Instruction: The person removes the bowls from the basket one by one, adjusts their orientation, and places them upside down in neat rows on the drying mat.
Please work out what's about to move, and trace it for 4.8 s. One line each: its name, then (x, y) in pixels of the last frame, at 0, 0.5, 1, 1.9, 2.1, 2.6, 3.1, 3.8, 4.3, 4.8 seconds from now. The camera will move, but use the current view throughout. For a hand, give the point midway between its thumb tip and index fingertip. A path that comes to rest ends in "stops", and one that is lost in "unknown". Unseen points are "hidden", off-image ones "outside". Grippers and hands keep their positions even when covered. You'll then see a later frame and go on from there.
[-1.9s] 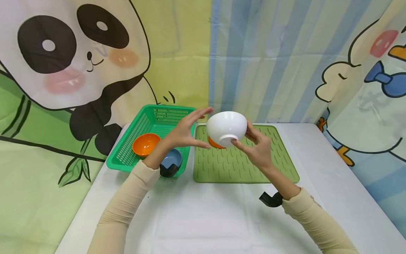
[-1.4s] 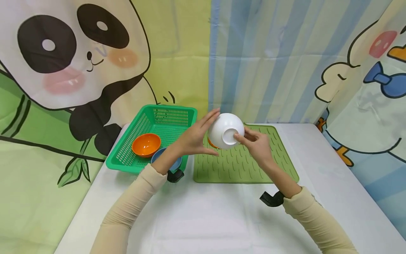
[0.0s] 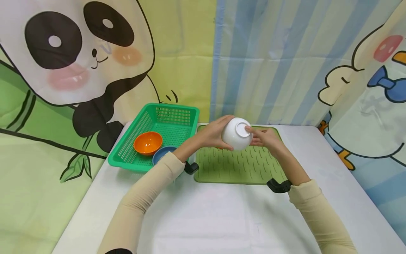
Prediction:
white bowl: (238, 133) (254, 122) (256, 133) (255, 137) (255, 138) (254, 138) (255, 138) (256, 138) (252, 138) (252, 138)
left hand: (235, 134) (251, 122) (253, 132) (252, 138) (252, 138) (251, 138) (249, 137) (253, 132) (195, 101) (142, 117)
right hand: (248, 129) (265, 115) (264, 126) (262, 132) stops

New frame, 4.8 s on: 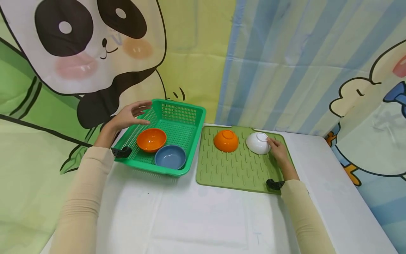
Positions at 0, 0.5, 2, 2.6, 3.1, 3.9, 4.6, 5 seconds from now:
left hand: (148, 113) (153, 128) (154, 136) stops

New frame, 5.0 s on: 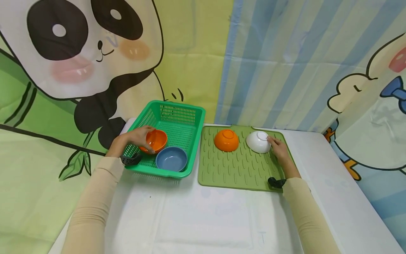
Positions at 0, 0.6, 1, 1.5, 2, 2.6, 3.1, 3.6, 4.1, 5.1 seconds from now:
orange bowl: (153, 141) (154, 140) (154, 138) (155, 138) (156, 133) (166, 132) (188, 140) (212, 147) (229, 153) (234, 153)
left hand: (153, 141) (153, 138) (154, 138) (154, 137) (156, 133) (165, 132) (184, 140) (203, 147) (218, 153) (223, 152)

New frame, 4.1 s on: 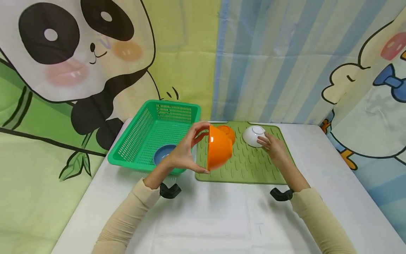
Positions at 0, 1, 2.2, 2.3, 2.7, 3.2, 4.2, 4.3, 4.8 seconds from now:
orange bowl: (219, 147) (225, 147) (222, 154) (223, 155) (226, 154) (225, 155) (224, 164) stops
left hand: (208, 147) (213, 146) (212, 152) (213, 153) (219, 157) (218, 159) (218, 166) stops
right hand: (264, 132) (220, 152) (233, 151) (234, 151) (236, 143) (231, 144) (228, 155) stops

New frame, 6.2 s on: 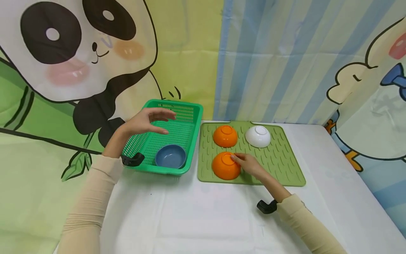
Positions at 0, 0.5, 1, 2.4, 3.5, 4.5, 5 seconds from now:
left hand: (170, 125) (164, 140) (165, 150) (164, 152) (166, 154) (165, 154) (164, 151)

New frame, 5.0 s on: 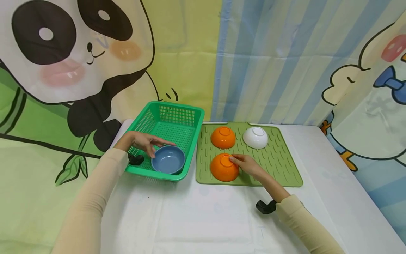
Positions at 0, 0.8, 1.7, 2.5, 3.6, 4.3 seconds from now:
blue bowl: (168, 159) (163, 151) (206, 162) (218, 170) (237, 161) (228, 160)
left hand: (162, 152) (157, 143) (198, 150) (212, 155) (215, 145) (222, 166)

